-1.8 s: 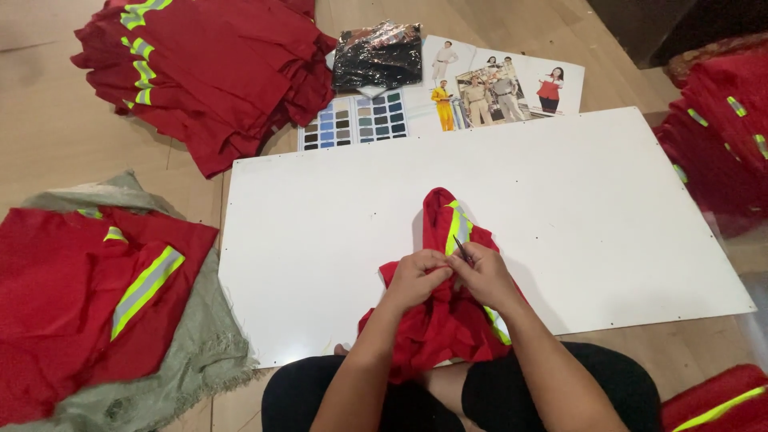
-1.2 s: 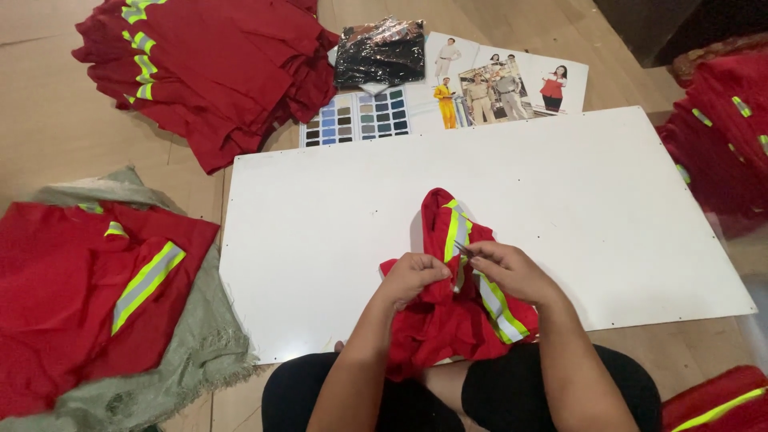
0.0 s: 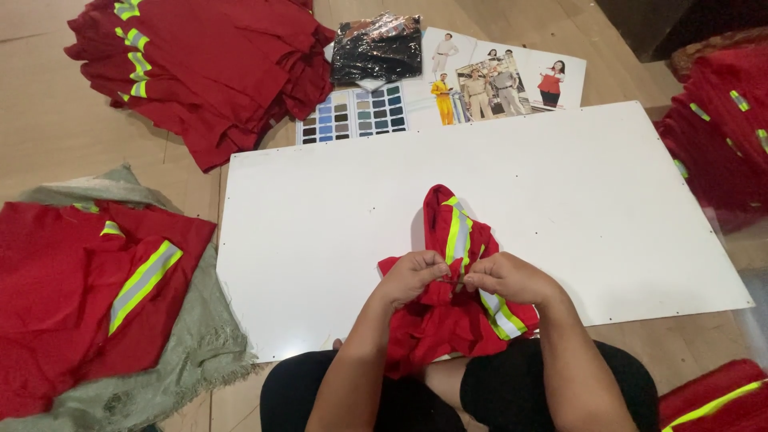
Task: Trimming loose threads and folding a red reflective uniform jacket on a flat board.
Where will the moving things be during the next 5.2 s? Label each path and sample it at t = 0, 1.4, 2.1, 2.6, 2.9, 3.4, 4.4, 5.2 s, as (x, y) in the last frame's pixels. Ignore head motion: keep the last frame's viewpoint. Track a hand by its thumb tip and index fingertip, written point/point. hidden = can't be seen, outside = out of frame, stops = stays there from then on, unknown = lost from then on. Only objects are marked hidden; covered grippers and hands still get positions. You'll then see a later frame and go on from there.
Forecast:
black thread snips: (457, 281) (459, 267) (458, 269) (463, 243) (473, 232) (476, 223) (484, 219) (449, 246)
left hand: (447, 269)/(445, 273) (443, 271)/(436, 262) (444, 275)/(439, 266) (438, 263)/(430, 257) (399, 230)/(391, 232) (358, 218)/(322, 204) (404, 238)/(410, 238) (425, 254)/(428, 244)
right hand: (467, 279)/(477, 297) (465, 264)/(487, 281) (468, 267)/(484, 283) (450, 271)/(453, 251) (456, 253)/(457, 243) (462, 246)/(467, 240) (470, 241)/(476, 239) (458, 253)/(447, 260)

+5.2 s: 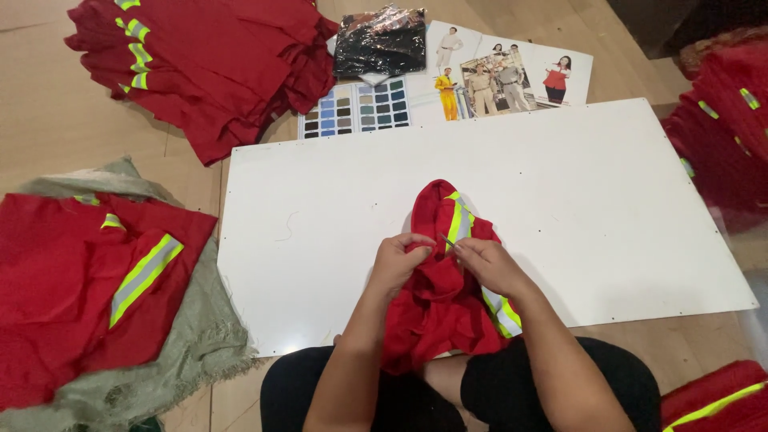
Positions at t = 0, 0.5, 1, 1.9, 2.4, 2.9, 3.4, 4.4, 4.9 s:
black thread snips: (451, 244) (447, 247) (444, 250) (443, 250) (443, 248) (446, 248) (449, 242) (457, 242) (468, 230)
left hand: (427, 251)/(431, 241) (430, 250)/(430, 239) (428, 249)/(429, 243) (426, 250)/(428, 244) (428, 253)/(429, 247) (427, 253)/(429, 250) (407, 230)/(412, 231) (409, 232)/(400, 211) (447, 259)/(453, 248)
right hand: (461, 250)/(450, 258) (458, 253)/(456, 268) (455, 255)/(454, 271) (456, 254)/(458, 271) (459, 253)/(457, 270) (459, 253)/(455, 268) (447, 280)/(449, 251) (451, 261)/(450, 250) (449, 251)/(458, 241)

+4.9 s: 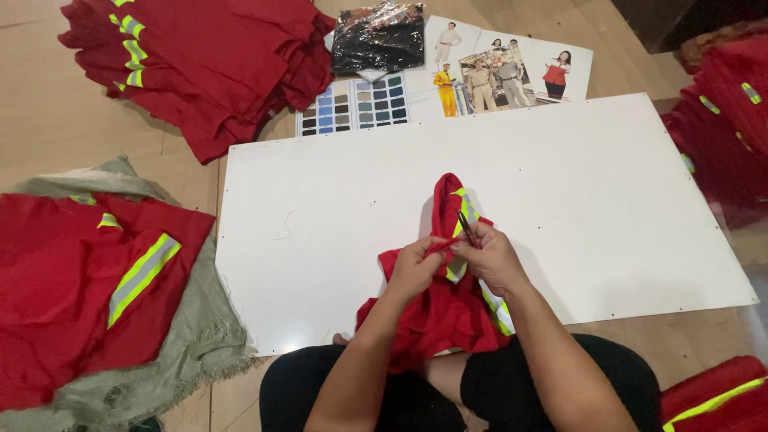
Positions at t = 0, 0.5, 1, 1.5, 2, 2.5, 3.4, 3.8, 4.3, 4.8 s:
red reflective uniform jacket: (444, 294) (448, 292) (447, 294) (446, 285) (439, 282) (432, 277) (427, 276) (424, 277) (434, 274) (426, 272)
black thread snips: (466, 228) (453, 246) (447, 252) (471, 233) (449, 241) (445, 243) (428, 269) (454, 265) (456, 287) (452, 282)
left hand: (445, 257)/(451, 246) (440, 254)/(440, 245) (441, 258)/(439, 251) (422, 239)/(423, 230) (391, 222)/(390, 219) (433, 251)/(429, 250) (321, 221)/(292, 223) (401, 332)/(396, 327) (368, 286)/(374, 279) (365, 268)/(360, 250)
right hand: (447, 249)/(456, 238) (464, 250)/(458, 259) (463, 254)/(458, 266) (473, 234)/(465, 241) (439, 271)/(449, 256) (439, 274)/(447, 264) (430, 294)/(442, 275) (451, 290)/(459, 276) (444, 308)/(457, 293) (443, 295)/(452, 289)

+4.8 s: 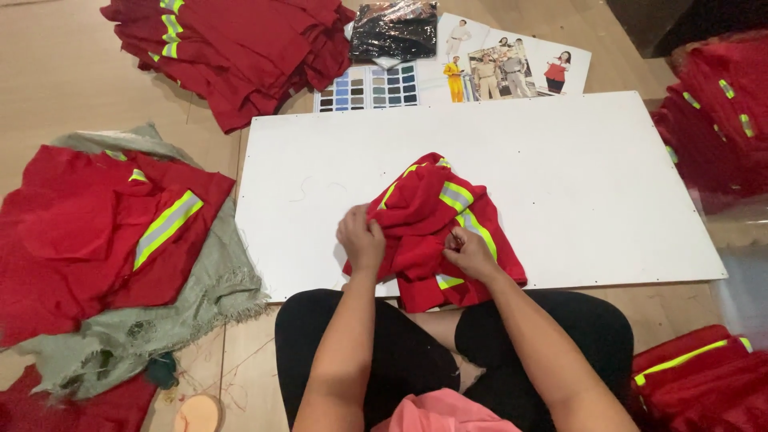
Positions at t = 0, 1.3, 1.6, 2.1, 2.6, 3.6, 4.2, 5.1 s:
black thread snips: (452, 241) (471, 212) (484, 204) (470, 215) (445, 231) (460, 213) (443, 237) (442, 239)
left hand: (375, 224)/(371, 206) (388, 214)/(392, 219) (402, 216)/(400, 219) (433, 238)/(432, 233) (433, 248)/(437, 243) (437, 245)/(436, 241) stops
right hand: (444, 253)/(453, 248) (452, 230)/(465, 226) (459, 225)/(476, 222) (458, 224)/(466, 219) (439, 239)/(454, 238) (455, 220)/(451, 221) (454, 243)/(452, 244) (455, 244)/(451, 247)

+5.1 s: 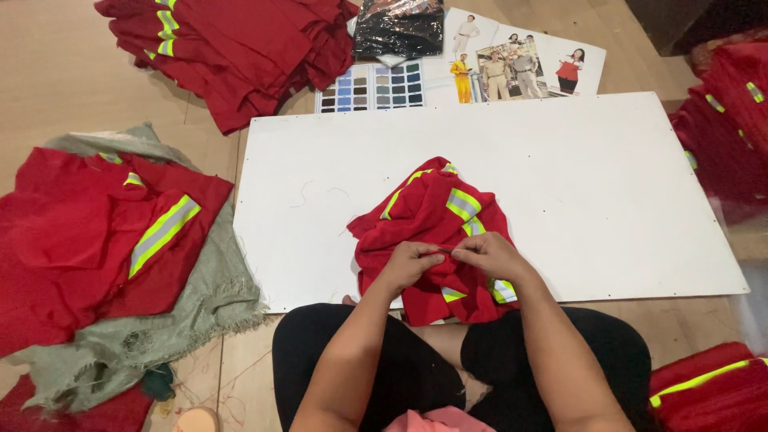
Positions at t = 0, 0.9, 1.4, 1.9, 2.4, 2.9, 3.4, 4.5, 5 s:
red reflective uniform jacket: (434, 235) (434, 235) (437, 235) (436, 235) (433, 236) (433, 236) (435, 240) (454, 234) (470, 230)
black thread snips: (446, 251) (446, 257) (456, 244) (437, 250) (440, 245) (453, 237) (451, 236) (547, 205) (594, 219)
left hand: (444, 264)/(442, 254) (445, 269)/(444, 260) (426, 235)/(428, 237) (399, 261)/(397, 256) (402, 241)/(406, 243) (378, 214)/(390, 215) (403, 228)/(400, 229) (409, 243)/(396, 215) (383, 224)/(378, 212)
right hand: (460, 257)/(456, 260) (458, 262)/(456, 264) (450, 259)/(454, 255) (442, 265)/(442, 251) (428, 263)/(433, 239) (441, 248)/(445, 237) (441, 249)/(445, 241) (532, 203)/(537, 209) (577, 207)/(582, 210)

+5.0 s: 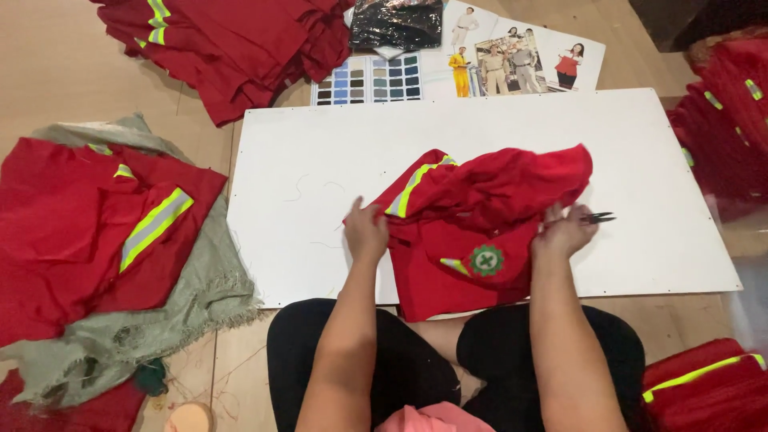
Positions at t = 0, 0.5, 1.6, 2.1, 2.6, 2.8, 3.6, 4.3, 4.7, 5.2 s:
red reflective uniform jacket: (470, 228) (455, 236) (480, 235) (476, 237) (476, 240) (476, 241) (475, 239) (477, 236) (473, 237) (438, 231)
black thread snips: (596, 217) (477, 219) (459, 223) (499, 204) (504, 202) (508, 201) (516, 202) (447, 236) (523, 203) (603, 200)
left hand: (383, 220)/(378, 209) (344, 230)/(333, 223) (339, 196)/(316, 202) (414, 229)/(416, 221) (441, 228)/(414, 195) (455, 250)/(452, 247) (380, 199)/(346, 189) (419, 219)/(419, 217) (409, 212)/(415, 213) (317, 205)/(300, 203)
right hand: (579, 205)/(584, 208) (471, 232)/(475, 219) (440, 230)/(442, 220) (478, 202)/(476, 200) (483, 201)/(484, 198) (486, 200)/(488, 198) (495, 197)/(499, 196) (434, 243)/(443, 229) (502, 196)/(501, 202) (594, 185)/(589, 189)

